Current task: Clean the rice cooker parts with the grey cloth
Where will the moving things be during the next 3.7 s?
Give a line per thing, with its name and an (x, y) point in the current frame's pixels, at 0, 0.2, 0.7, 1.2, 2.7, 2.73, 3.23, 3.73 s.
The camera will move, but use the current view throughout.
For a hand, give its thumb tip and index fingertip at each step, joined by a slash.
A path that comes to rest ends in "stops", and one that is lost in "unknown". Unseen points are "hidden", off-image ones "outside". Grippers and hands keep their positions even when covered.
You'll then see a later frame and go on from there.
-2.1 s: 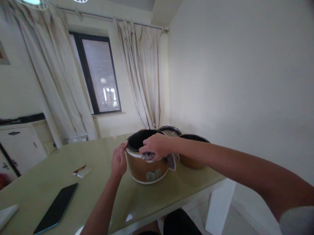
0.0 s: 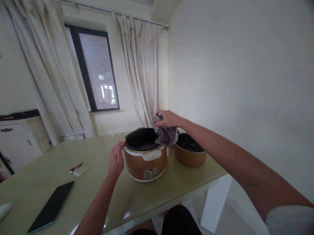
grey patterned cloth: (165, 133) (160, 140) (133, 148) (140, 154) (116, 143) (116, 141) (131, 128) (164, 134)
right hand: (155, 125)/(155, 116) (154, 145)/(150, 130) (134, 160)/(128, 138) (140, 165)/(135, 145) (114, 152)/(116, 137) (114, 149)/(117, 135) (127, 131)/(130, 123) (159, 127)/(162, 123)

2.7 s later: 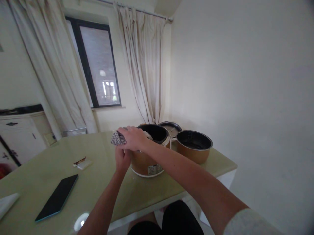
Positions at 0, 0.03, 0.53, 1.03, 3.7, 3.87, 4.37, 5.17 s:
grey patterned cloth: (119, 138) (119, 136) (133, 123) (166, 129) hidden (152, 136) (134, 128) (120, 174)
right hand: (117, 146)/(119, 132) (117, 144)/(119, 130) (129, 127)/(132, 119) (161, 124)/(164, 120) unknown

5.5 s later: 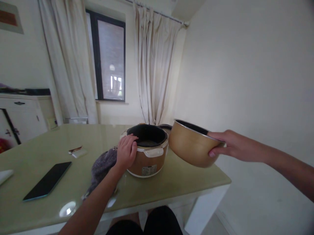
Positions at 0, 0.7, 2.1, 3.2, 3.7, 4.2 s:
gold inner pot: (193, 143) (149, 123) (153, 135) (149, 134) stops
left hand: (135, 143)/(139, 139) (122, 143)/(116, 131) (138, 140)/(142, 134) (155, 140)/(146, 147) (154, 143)/(146, 150) (153, 141)/(146, 149)
right hand: (208, 153)/(213, 151) (154, 133)/(153, 126) (137, 157)/(142, 145) (164, 127)/(159, 134) (172, 135)/(171, 140) unknown

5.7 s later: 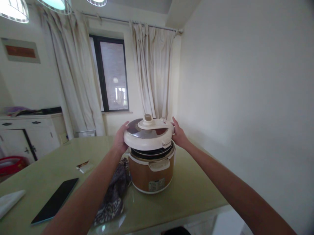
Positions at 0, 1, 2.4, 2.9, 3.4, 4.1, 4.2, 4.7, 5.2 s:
white rice cooker lid: (149, 133) (149, 141) (150, 141) (149, 141) (150, 141) (152, 131) (151, 131) (150, 143) hidden
left hand: (129, 126)/(130, 121) (126, 130)/(136, 135) (127, 144)/(126, 140) (142, 155)/(132, 136) (142, 153)/(134, 139) (124, 141)/(125, 141) (127, 143)/(128, 142) (119, 146)/(131, 143) (120, 146)/(129, 143)
right hand: (166, 133)/(170, 117) (166, 134)/(165, 129) (163, 142)/(170, 136) (165, 140)/(167, 137) (146, 131)/(145, 122) (143, 121)/(151, 114) (144, 120)/(152, 114) (149, 130)/(153, 127) unknown

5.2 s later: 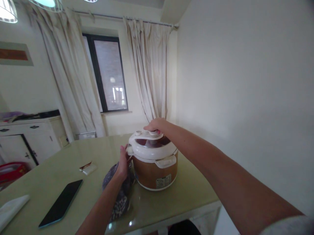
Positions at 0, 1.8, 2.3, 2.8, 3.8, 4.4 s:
grey patterned cloth: (120, 194) (120, 194) (120, 194) (120, 194) (119, 187) (157, 147)
white rice cooker lid: hidden (162, 142) (184, 138) (183, 128) (179, 124) (179, 124)
brown and white rice cooker body: (155, 168) (159, 169) (178, 162) (182, 147) (180, 138) (180, 138)
left hand: (122, 145)/(131, 142) (129, 149)/(132, 144) (167, 166)/(146, 153) (177, 158)/(157, 144) (126, 169)/(124, 163) (141, 138)/(138, 137)

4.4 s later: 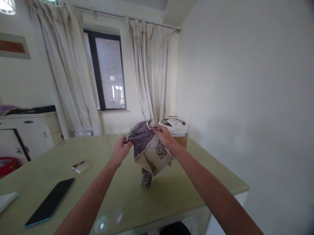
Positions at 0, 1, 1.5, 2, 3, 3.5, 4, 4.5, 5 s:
grey patterned cloth: (148, 149) (137, 165) (130, 175) (126, 166) (142, 160) (146, 158) (147, 153) (152, 155) (151, 148)
right hand: (152, 127)/(151, 130) (160, 133)/(162, 140) (141, 161)/(137, 156) (153, 145)/(151, 145) (165, 139)/(165, 139) (153, 120)/(152, 118) (163, 118)/(163, 117) (150, 125)/(152, 116) (158, 122)/(157, 117)

